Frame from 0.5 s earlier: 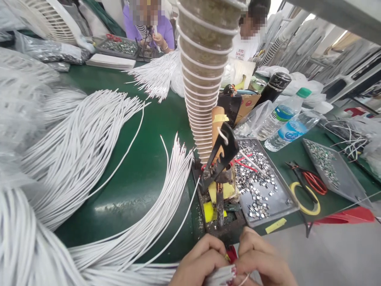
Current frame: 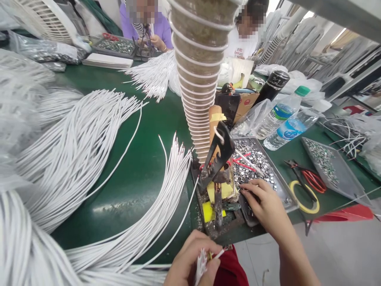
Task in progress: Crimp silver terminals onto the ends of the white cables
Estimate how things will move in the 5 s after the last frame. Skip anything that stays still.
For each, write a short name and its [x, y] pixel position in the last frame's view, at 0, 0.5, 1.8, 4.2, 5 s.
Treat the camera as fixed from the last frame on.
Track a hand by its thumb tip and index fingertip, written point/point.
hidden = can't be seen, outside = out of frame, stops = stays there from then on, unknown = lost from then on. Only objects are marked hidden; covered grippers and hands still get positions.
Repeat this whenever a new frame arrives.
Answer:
bunch of white cables: hidden hidden [186, 244] [199, 256] [193, 250]
small silver terminal: hidden [245, 208] [226, 233] hidden hidden
small silver terminal: hidden hidden hidden [237, 224] [225, 245]
right hand: [245, 189]/[241, 190] [250, 211]/[244, 209] [234, 240]/[230, 246] [243, 223]/[240, 226] [234, 246]/[227, 245]

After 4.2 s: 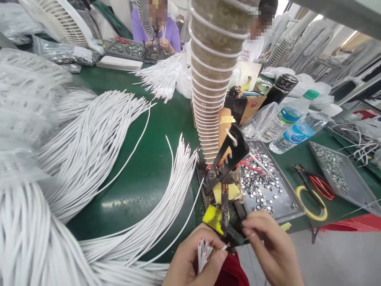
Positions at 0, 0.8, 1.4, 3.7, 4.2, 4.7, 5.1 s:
bunch of white cables: [204, 254] [198, 249] [195, 239] [224, 272] [215, 262] [208, 254] [203, 245]
small silver terminal: [242, 226] [229, 246] [231, 233] hidden hidden hidden hidden
small silver terminal: hidden hidden hidden hidden hidden [248, 225] [231, 243]
left hand: [220, 246]/[223, 255] [218, 245]/[220, 257] [218, 235]/[216, 244] unknown
right hand: [248, 225]/[245, 228] [239, 247]/[232, 246] [239, 240]/[234, 246] [239, 281]/[234, 276] [252, 190]/[250, 192] [253, 226]/[251, 227] [238, 245]/[234, 247]

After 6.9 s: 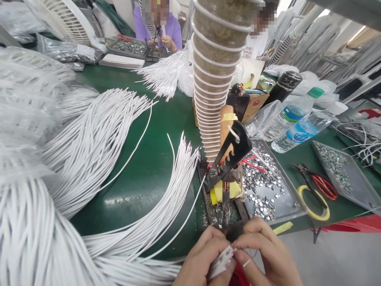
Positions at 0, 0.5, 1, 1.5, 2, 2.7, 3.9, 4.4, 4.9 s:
bunch of white cables: [221, 262] [223, 264] [214, 254] [205, 244] [199, 238] [196, 241] hidden [205, 249] [201, 240]
small silver terminal: hidden hidden hidden hidden hidden hidden hidden [250, 210] [230, 241]
left hand: [230, 260]/[236, 266] [235, 267]/[239, 282] unknown
right hand: [237, 251]/[236, 253] [241, 254]/[234, 254] [253, 195]/[253, 199] [238, 240]/[235, 242] [240, 239]/[238, 246] [236, 237]/[234, 247] [251, 226]/[243, 225] [254, 210]/[251, 214] [237, 241]/[232, 242]

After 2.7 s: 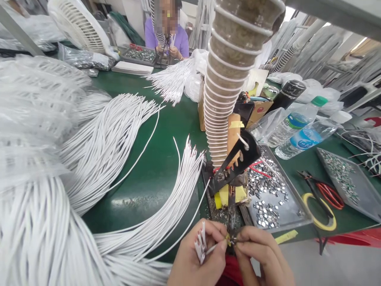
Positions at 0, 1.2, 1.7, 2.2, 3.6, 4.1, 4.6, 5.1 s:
bunch of white cables: [201, 244] hidden [210, 253] [206, 243] [207, 241] [226, 261] [220, 257] [214, 254]
small silver terminal: hidden hidden [254, 215] [235, 246] [237, 248] hidden hidden hidden
right hand: [241, 242]/[238, 252] [256, 231]/[248, 230] [258, 216]/[256, 219] [242, 246]/[237, 247] [247, 256]/[249, 252] [247, 263]/[244, 260] [258, 229]/[250, 227] [261, 204]/[259, 204]

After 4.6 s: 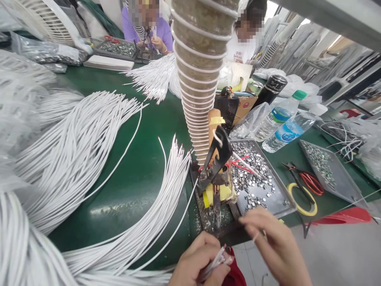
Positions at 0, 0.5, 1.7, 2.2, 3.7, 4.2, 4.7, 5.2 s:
bunch of white cables: [209, 259] [203, 256] [188, 248] [186, 247] hidden [198, 256] [194, 250] [190, 241]
small silver terminal: hidden [247, 199] [226, 238] [223, 237] hidden hidden hidden hidden
small silver terminal: hidden hidden hidden hidden hidden [242, 196] [222, 248] [224, 234]
right hand: [246, 225]/[238, 224] [250, 199]/[248, 199] [238, 241]/[234, 246] [230, 239]/[227, 248] [251, 210]/[243, 209] [247, 200]/[244, 204] [229, 247]/[224, 250] [234, 243]/[229, 246]

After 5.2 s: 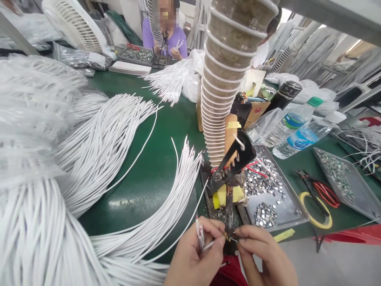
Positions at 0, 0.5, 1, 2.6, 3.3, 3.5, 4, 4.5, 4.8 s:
bunch of white cables: [201, 238] [199, 238] [208, 251] hidden [202, 244] [201, 239] [199, 234] [202, 242] [206, 248]
small silver terminal: [233, 235] [231, 234] [235, 251] hidden hidden hidden hidden hidden hidden
small silver terminal: hidden hidden hidden [253, 216] [234, 241] [234, 237] [233, 236] [234, 244] [236, 247]
left hand: [227, 236]/[221, 246] [225, 237]/[220, 246] [226, 254]/[227, 261] unknown
right hand: [242, 244]/[238, 247] [237, 242]/[234, 246] [240, 252]/[240, 254] [259, 219]/[255, 221] [247, 247]/[239, 247] [245, 249]/[240, 251] [239, 244]/[236, 247] [246, 247]/[243, 254] [247, 247]/[240, 247]

